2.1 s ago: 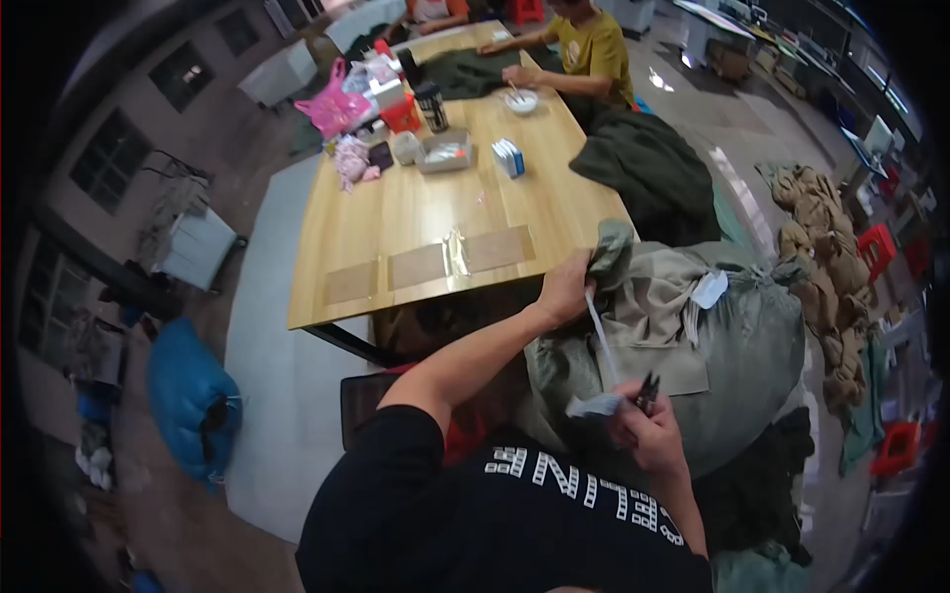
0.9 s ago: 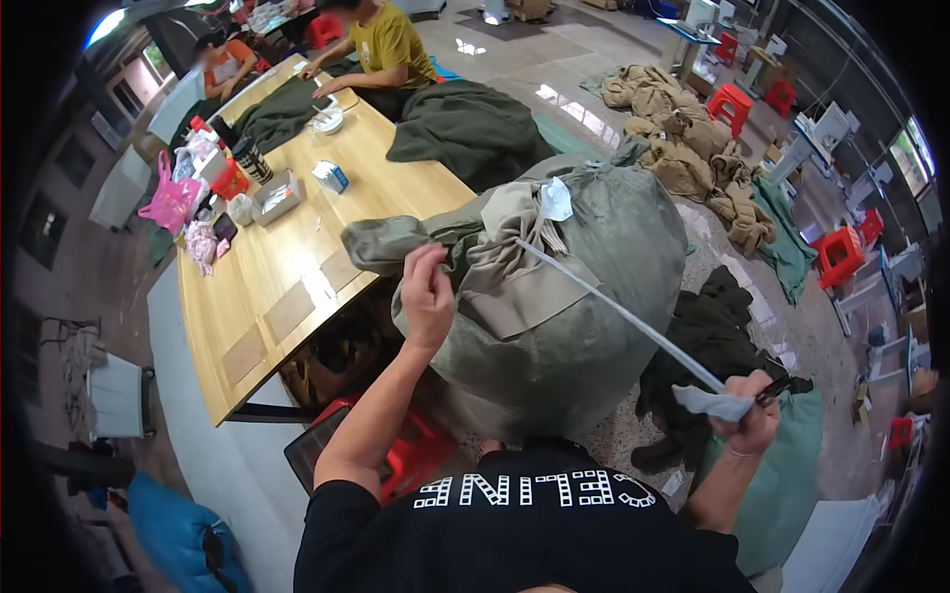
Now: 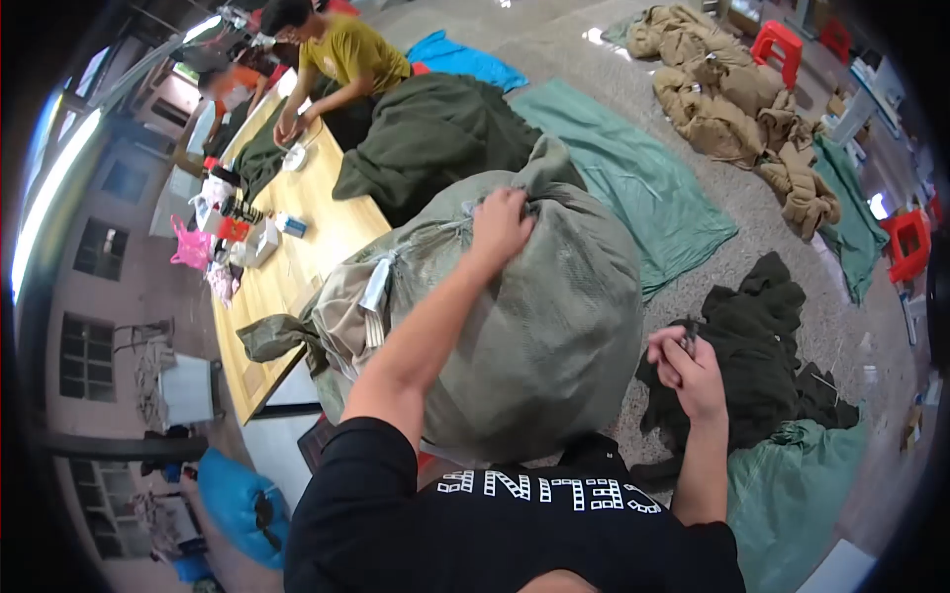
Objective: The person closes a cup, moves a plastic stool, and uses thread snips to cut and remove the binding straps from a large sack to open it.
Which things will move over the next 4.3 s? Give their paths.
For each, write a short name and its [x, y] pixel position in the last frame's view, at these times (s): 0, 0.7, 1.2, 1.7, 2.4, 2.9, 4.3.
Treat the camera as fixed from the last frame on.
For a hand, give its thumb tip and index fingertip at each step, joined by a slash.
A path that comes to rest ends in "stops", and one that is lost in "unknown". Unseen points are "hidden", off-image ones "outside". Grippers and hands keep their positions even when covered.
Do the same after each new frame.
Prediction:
large gray-green woven sack: [497, 314] [508, 307] [517, 301] [511, 290] [518, 302] [514, 304] [437, 341]
gray fabric binding strap: [472, 215] [505, 204] [511, 195] [565, 98] [526, 154] [521, 178] [357, 372]
black thread snips: [689, 339] [578, 284] [587, 279] [600, 257] [634, 69] [616, 185] hidden
left hand: [527, 219]/[522, 201] [485, 206]/[480, 205] [484, 184]/[478, 186] [506, 49]/[521, 66] [513, 204]/[506, 200] [499, 201]/[506, 184] [560, 200]/[554, 201]
right hand: [669, 344]/[656, 342] [569, 291]/[558, 291] [576, 282]/[563, 283] [589, 263]/[575, 263] [628, 75]/[594, 64] [603, 191]/[583, 187] [587, 215]/[574, 214]

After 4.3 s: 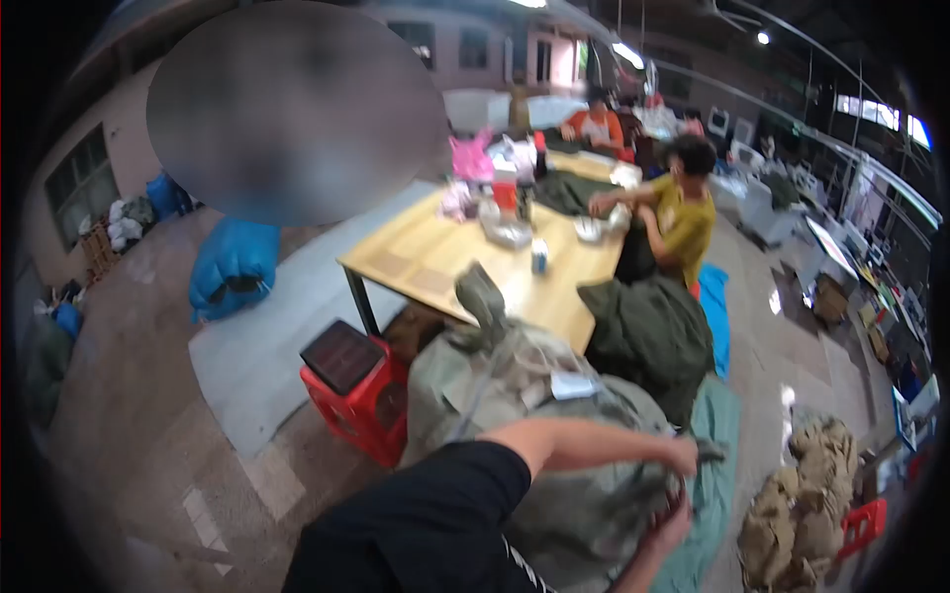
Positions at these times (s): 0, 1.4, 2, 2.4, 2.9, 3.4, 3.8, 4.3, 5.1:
large gray-green woven sack: [542, 445] [573, 473] [551, 476] [549, 474] [550, 468] [549, 471] [544, 468] [543, 467] [535, 453]
gray fabric binding strap: [482, 388] [718, 532] [694, 534] [660, 485] [672, 448] [673, 458] [673, 446] [633, 362] [599, 472]
black thread snips: hidden [762, 590] outside [717, 550] [655, 458] [654, 469] [646, 453] [647, 469] [614, 504]
left hand: [680, 475]/[676, 471] [674, 442]/[687, 438] [639, 433]/[646, 429] [641, 418]/[644, 419] [647, 377]/[645, 372] [648, 429]/[650, 424] [633, 408]/[633, 403] [624, 267]/[632, 263] [588, 389]/[591, 385]
right hand: [685, 497]/[679, 489] [754, 583]/[746, 575] outside [717, 539]/[717, 530] [646, 451]/[645, 450] [646, 459]/[644, 458] [640, 446]/[640, 444] [640, 465]/[639, 462] [614, 489]/[618, 485]

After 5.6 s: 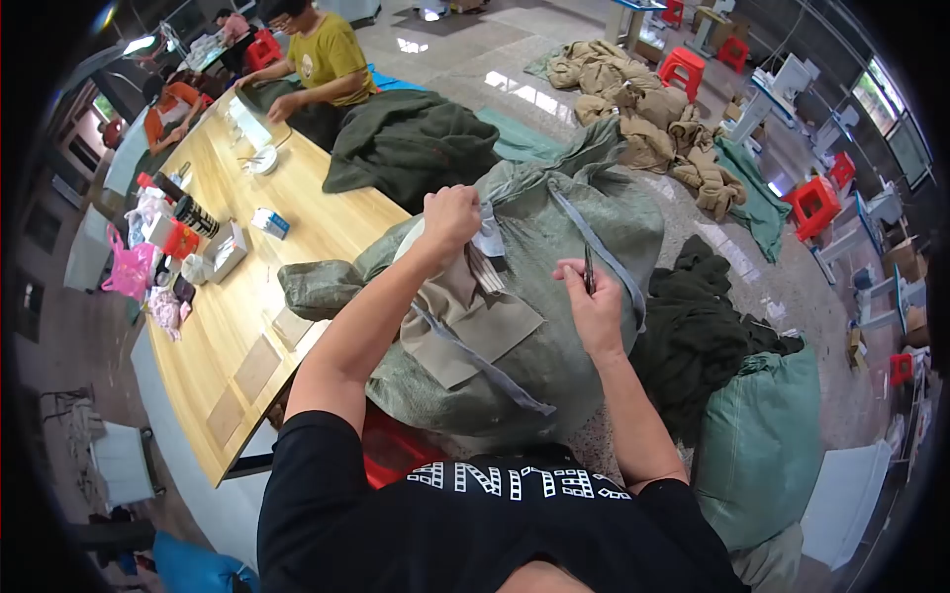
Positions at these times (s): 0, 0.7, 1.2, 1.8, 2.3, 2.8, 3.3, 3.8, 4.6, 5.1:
gray fabric binding strap: [591, 240] [654, 239] [497, 202] [464, 206] [518, 200] [567, 242] [507, 173] [560, 211] [590, 253] [569, 243]
black thread snips: [588, 273] hidden hidden hidden hidden hidden [530, 189] [649, 208] hidden hidden
left hand: [475, 208]/[474, 207] [443, 233]/[441, 246] [462, 197]/[456, 199] [368, 230]/[365, 222] [379, 126]/[384, 123] [569, 117]/[542, 103] [476, 179]/[476, 150] [428, 81]/[429, 68] [454, 213]/[454, 204] [479, 213]/[479, 207]
right hand: [570, 269]/[564, 265] [743, 290]/[740, 293] [726, 200]/[717, 195] [570, 84]/[566, 75] [825, 213]/[823, 204] [724, 239]/[720, 206] [505, 190]/[489, 208] [624, 218]/[624, 219] [760, 319]/[754, 321] [664, 259]/[659, 258]

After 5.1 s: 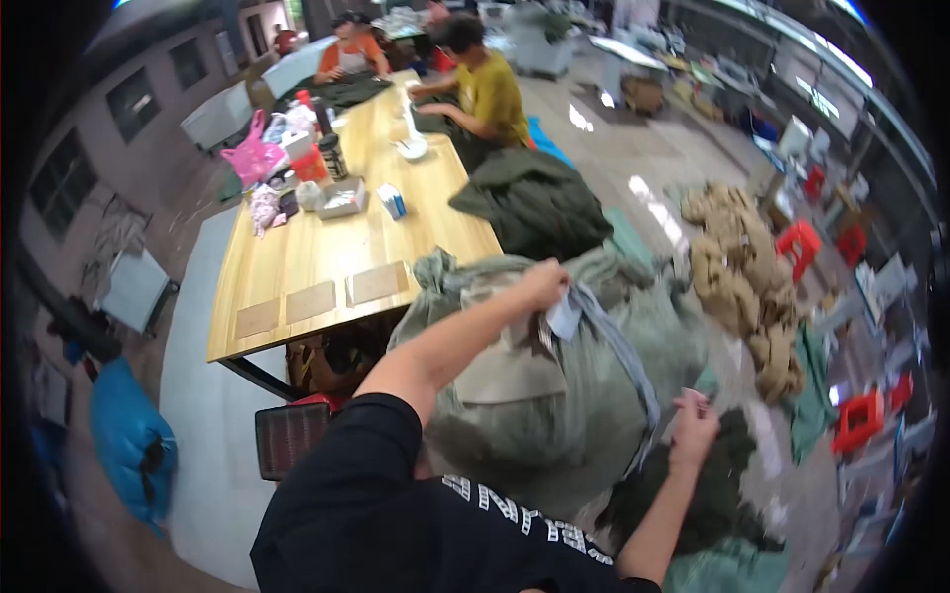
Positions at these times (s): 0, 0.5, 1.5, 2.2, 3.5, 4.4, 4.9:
gray fabric binding strap: [620, 348] [570, 300] [621, 350] [631, 359] [539, 260] [519, 252] [478, 252]
left hand: [562, 287]/[565, 283] [554, 284]/[557, 280] [560, 275]/[566, 274] [572, 282]/[581, 278] [514, 224]/[519, 222] [461, 216]/[464, 220] [382, 221]/[380, 223]
right hand: [689, 395]/[686, 393] [568, 281]/[566, 277] [584, 293]/[585, 283] [588, 287]/[590, 284] [577, 291]/[578, 290] [575, 293]/[576, 290] [565, 291]/[567, 289]

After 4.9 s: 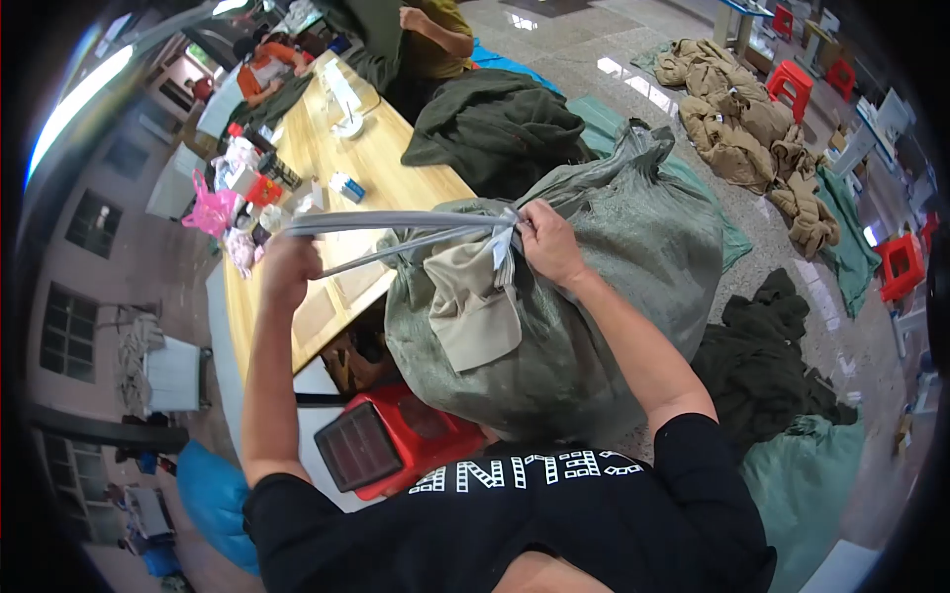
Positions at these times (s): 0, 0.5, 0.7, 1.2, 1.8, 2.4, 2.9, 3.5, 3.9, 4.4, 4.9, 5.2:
large gray-green woven sack: [552, 296] [555, 298] [552, 290] [574, 274] stops
gray fabric binding strap: [408, 222] [369, 281] [366, 331] [481, 405] [486, 552] [294, 489] [346, 467] [341, 425] [370, 387] hidden hidden hidden
black thread snips: hidden hidden hidden hidden hidden [285, 462] [320, 324] [383, 324] [418, 326] [368, 259] [340, 197] [335, 187]
left hand: [297, 242]/[296, 245] [184, 345]/[193, 346] [205, 430]/[212, 430] [481, 427]/[458, 365] [402, 500]/[411, 499] [296, 500]/[306, 477] [350, 470]/[356, 469] [342, 429]/[346, 430] [370, 381]/[374, 384] [275, 271]/[280, 270] [272, 224]/[280, 222] [277, 207]/[283, 205]
right hand: [523, 223]/[525, 219] [525, 227]/[525, 222] [523, 218]/[526, 218] [580, 506]/[574, 488] outside [287, 475]/[290, 474] [312, 334]/[316, 326] [371, 326]/[374, 321] [404, 332]/[404, 326] [359, 261]/[362, 257] [334, 205]/[337, 205] [329, 196]/[332, 195]

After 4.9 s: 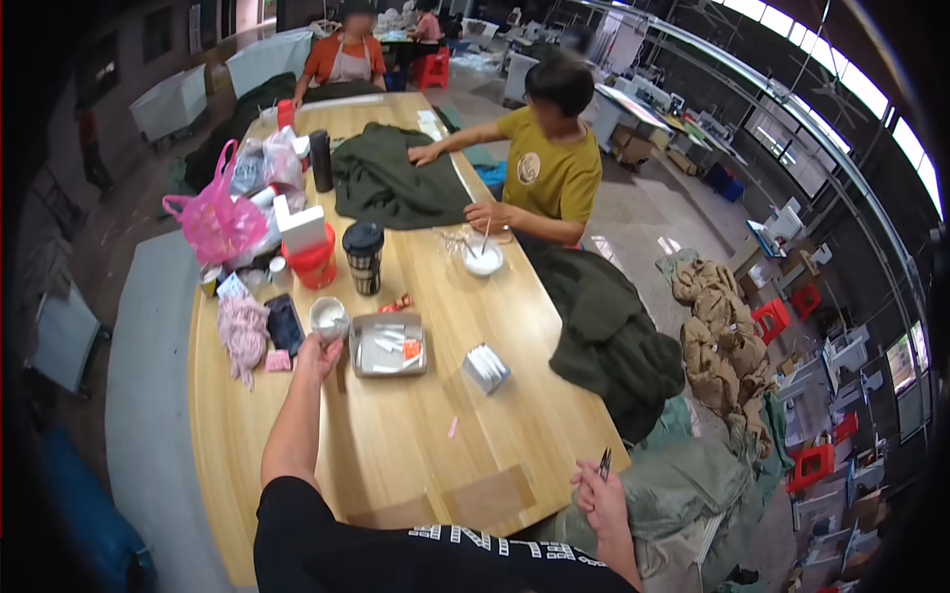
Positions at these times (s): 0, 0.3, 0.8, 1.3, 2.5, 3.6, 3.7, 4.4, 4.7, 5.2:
black thread snips: [604, 466] [589, 441] [587, 440] [598, 451] [564, 431] [537, 438] [541, 445] [460, 454] [399, 389] [389, 357]
small translucent plastic cup: [328, 319] [331, 287] stops
black lidded tumbler: [364, 258] [364, 258] [364, 258] [368, 267] [359, 234] [357, 225] stops
shallow cardboard box of white sticks: [389, 344] [389, 344] [389, 344] [389, 344] [389, 344] [390, 308] [389, 288] [401, 293] stops
left hand: [317, 327]/[327, 328] [327, 300]/[333, 298] [353, 244]/[335, 222] [385, 249]/[369, 203] [374, 213]/[355, 172] [387, 328]/[394, 326] [389, 315]/[396, 317] [271, 454]/[279, 446] [239, 588]/[239, 578] outside
right hand: [588, 469]/[582, 464] [575, 449]/[569, 444] [576, 449]/[570, 445] [584, 458]/[580, 454] [558, 439]/[555, 439] [530, 450]/[523, 445] [531, 457]/[524, 451] [435, 452]/[434, 458] [370, 391]/[383, 383] [456, 445]/[448, 441]

